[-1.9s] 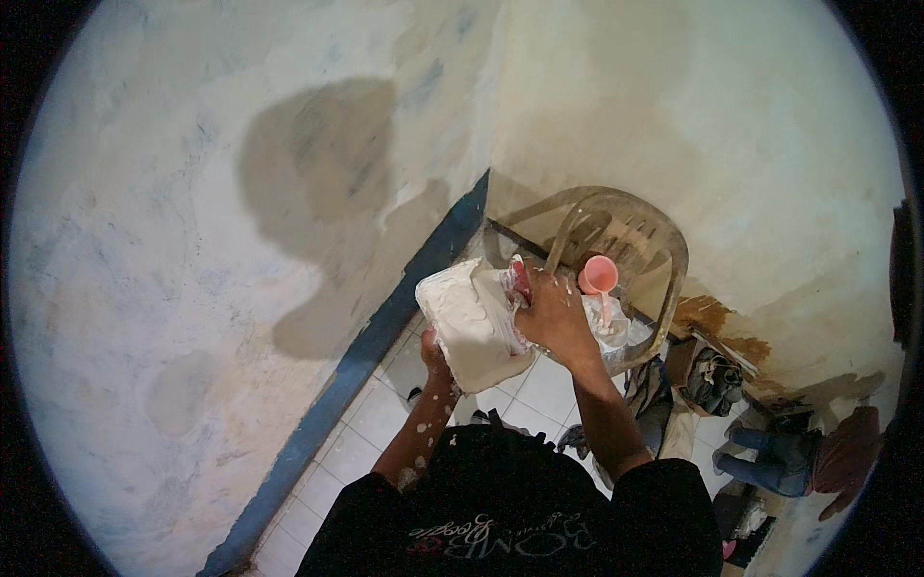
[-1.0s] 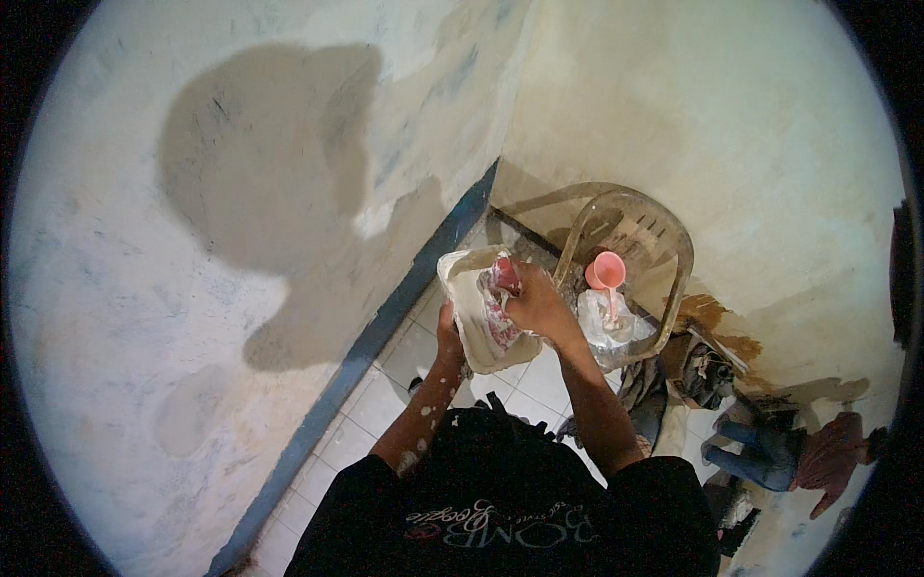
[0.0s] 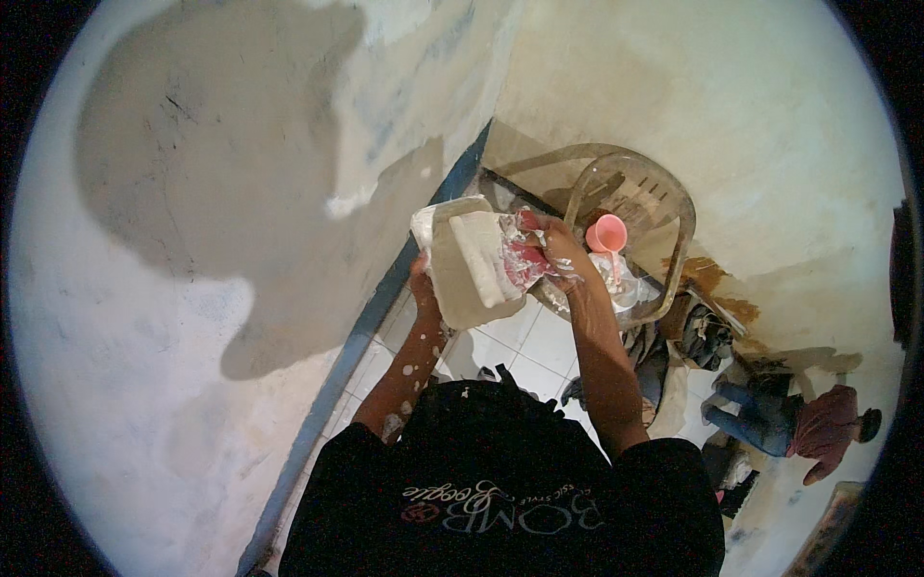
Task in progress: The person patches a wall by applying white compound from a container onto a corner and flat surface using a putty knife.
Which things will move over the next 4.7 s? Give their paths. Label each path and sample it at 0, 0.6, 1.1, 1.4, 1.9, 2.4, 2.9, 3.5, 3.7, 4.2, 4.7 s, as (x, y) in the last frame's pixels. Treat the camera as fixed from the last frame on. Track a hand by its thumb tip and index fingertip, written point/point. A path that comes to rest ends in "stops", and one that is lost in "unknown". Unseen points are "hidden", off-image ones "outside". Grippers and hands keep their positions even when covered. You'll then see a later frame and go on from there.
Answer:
white rectangular plastic container: (462, 268) (441, 260) (427, 276) (434, 293) (416, 286) (410, 295) (359, 350) (330, 406) (346, 392) (352, 392) (335, 397)
red putty knife: (511, 255) (497, 248) (485, 261) (490, 269) (475, 267) (475, 251) (454, 223) (432, 91) (398, 124) (485, 76) (399, 129)
left hand: (422, 254)/(453, 236) (393, 249)/(430, 227) (381, 268)/(419, 245) (386, 283)/(420, 260) (365, 280)/(396, 254) (358, 298)/(388, 263) (314, 371)/(339, 322) (301, 435)/(306, 386) (316, 419)/(325, 369) (317, 418)/(334, 366) (302, 422)/(318, 370)
right hand: (530, 229)/(518, 220) (512, 229)/(499, 224) (505, 248)/(493, 242) (503, 257)/(495, 249) (484, 255)/(482, 252) (490, 242)/(481, 240) (479, 218)/(467, 213) (426, 111)/(431, 97) (397, 156)/(402, 132) (477, 93)/(481, 87) (396, 145)/(406, 127)

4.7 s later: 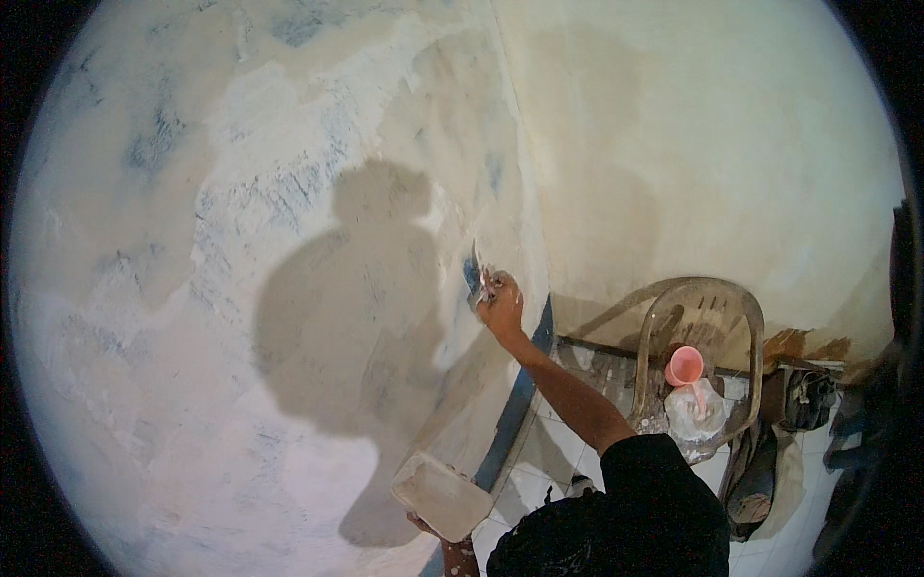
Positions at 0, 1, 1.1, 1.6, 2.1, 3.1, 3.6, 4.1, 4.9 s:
white rectangular plastic container: (442, 496) (423, 503) (421, 503) (403, 527) (392, 518) (386, 519) (404, 523) (395, 529) (408, 533)
red putty knife: (482, 277) (473, 377) (475, 380) (492, 251) (446, 334) (394, 404) (525, 231) (426, 341) (493, 233)
left hand: (406, 516)/(426, 474) (380, 507)/(399, 481) (382, 504)/(401, 479) (368, 529)/(382, 499) (358, 529)/(377, 497) (352, 533)/(374, 498) (360, 537)/(378, 503) (362, 539)/(378, 504) (376, 543)/(388, 510)
right hand: (482, 290)/(487, 275) (499, 375)/(488, 373) (499, 375)/(491, 372) (501, 261)/(499, 265) (449, 355)/(452, 340) (408, 420)/(403, 408) (510, 260)/(511, 244) (430, 371)/(425, 346) (492, 259)/(496, 236)

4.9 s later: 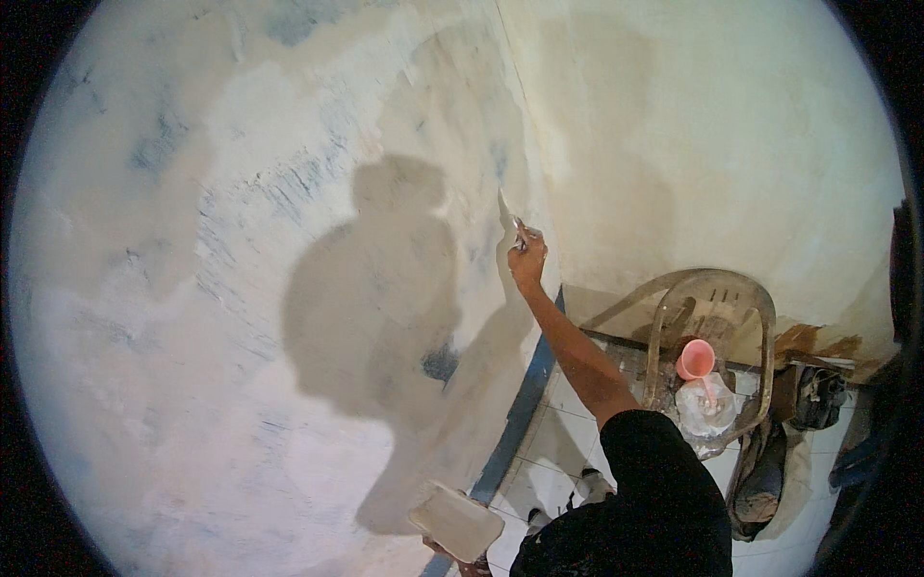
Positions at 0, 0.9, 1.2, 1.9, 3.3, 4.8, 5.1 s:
white rectangular plastic container: (456, 521) (462, 521) (461, 525) (474, 519) (447, 534) (437, 549) hidden
red putty knife: (514, 224) (513, 212) (453, 319) (535, 249) (547, 293) (468, 419) (527, 323)
left hand: (428, 533)/(437, 500) (431, 532)/(443, 499) (431, 536)/(442, 502) (440, 534)/(457, 494) (410, 538)/(431, 502) (401, 560)/(422, 522) unknown
right hand: (516, 249)/(518, 226) (518, 243)/(517, 222) (460, 348)/(460, 321) (539, 270)/(539, 247) (543, 318)/(546, 296) (480, 433)/(473, 420) (526, 338)/(528, 325)

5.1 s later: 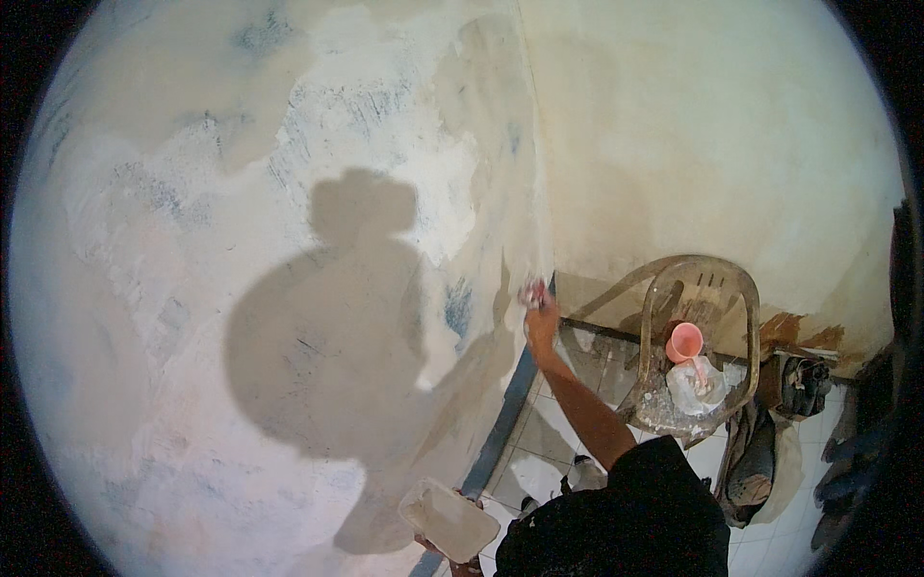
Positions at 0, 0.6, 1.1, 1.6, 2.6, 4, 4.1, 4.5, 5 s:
white rectangular plastic container: hidden hidden hidden hidden (458, 488) (440, 511) (436, 513) (429, 525) (436, 516)
red putty knife: (531, 288) (457, 361) (533, 222) (467, 327) (481, 265) (453, 383) (500, 362) (513, 237) (460, 378)
right hand: (531, 302)/(532, 291) (463, 372)/(468, 353) (537, 243)/(540, 224) (465, 358)/(463, 336) (479, 295)/(491, 270) (470, 406)/(469, 385) (490, 379)/(492, 356) (507, 260)/(512, 242) (470, 401)/(468, 379)

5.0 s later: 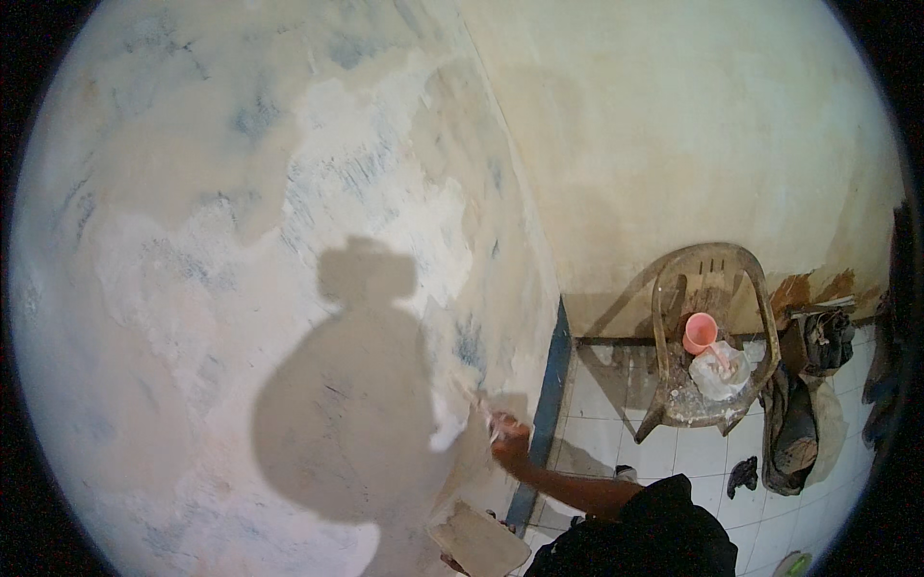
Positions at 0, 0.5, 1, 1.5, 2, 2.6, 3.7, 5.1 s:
white rectangular plastic container: (479, 542) (486, 535) (489, 527) (489, 521) (497, 538) (487, 549) (504, 520) (494, 514)
red putty knife: (482, 410) (524, 237) (477, 286) (485, 415) (511, 265) (465, 416) (527, 260) (498, 333)
left hand: (464, 548)/(466, 520) (512, 499)/(473, 494) (514, 496)/(479, 491) (508, 506)/(478, 497) (467, 544)/(476, 517) (455, 562)/(456, 534) (468, 540)/(483, 496) (457, 530)/(474, 493)
right hand: (496, 430)/(491, 410) (525, 255)/(523, 239) (478, 318)/(477, 288) (487, 429)/(483, 405) (514, 282)/(512, 264) (478, 437)/(468, 417) (532, 272)/(525, 262) (499, 354)/(500, 333)

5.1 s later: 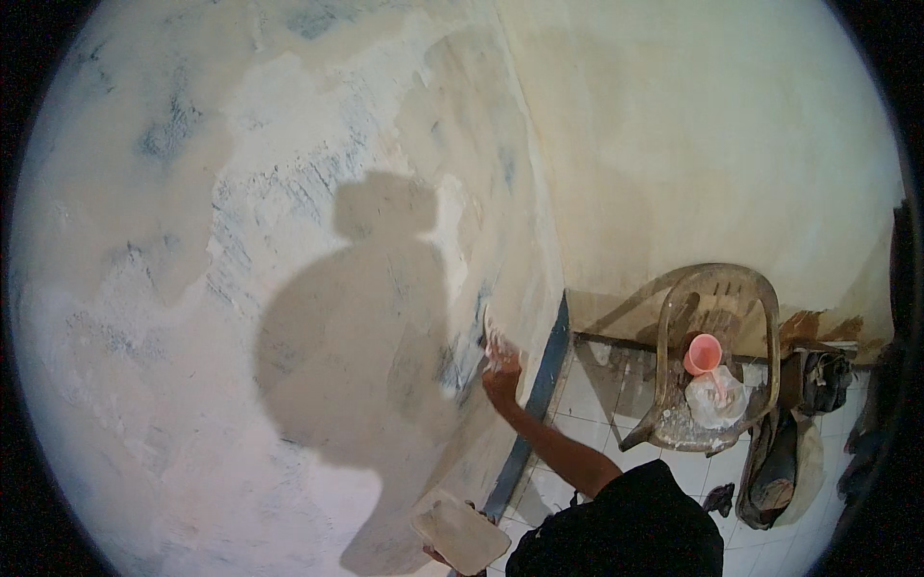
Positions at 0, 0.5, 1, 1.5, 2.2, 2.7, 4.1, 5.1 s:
white rectangular plastic container: (461, 532) (454, 547) (463, 543) (464, 533) (469, 539) (464, 554) hidden (520, 506)
red putty knife: (491, 340) (491, 417) (518, 253) (468, 428) (541, 277) (514, 320) (479, 303) (528, 483)
left hand: (422, 543)/(444, 508) (414, 553)/(436, 515) (422, 553)/(442, 515) (424, 545)/(444, 507) (430, 550)/(452, 513) (425, 565)/(451, 528) unknown
right hand: (490, 363)/(493, 341) (494, 428)/(493, 405) (510, 282)/(516, 257) (488, 443)/(476, 425) (544, 292)/(549, 274) (514, 341)/(518, 322) (483, 337)/(482, 302) (546, 478)/(535, 463)

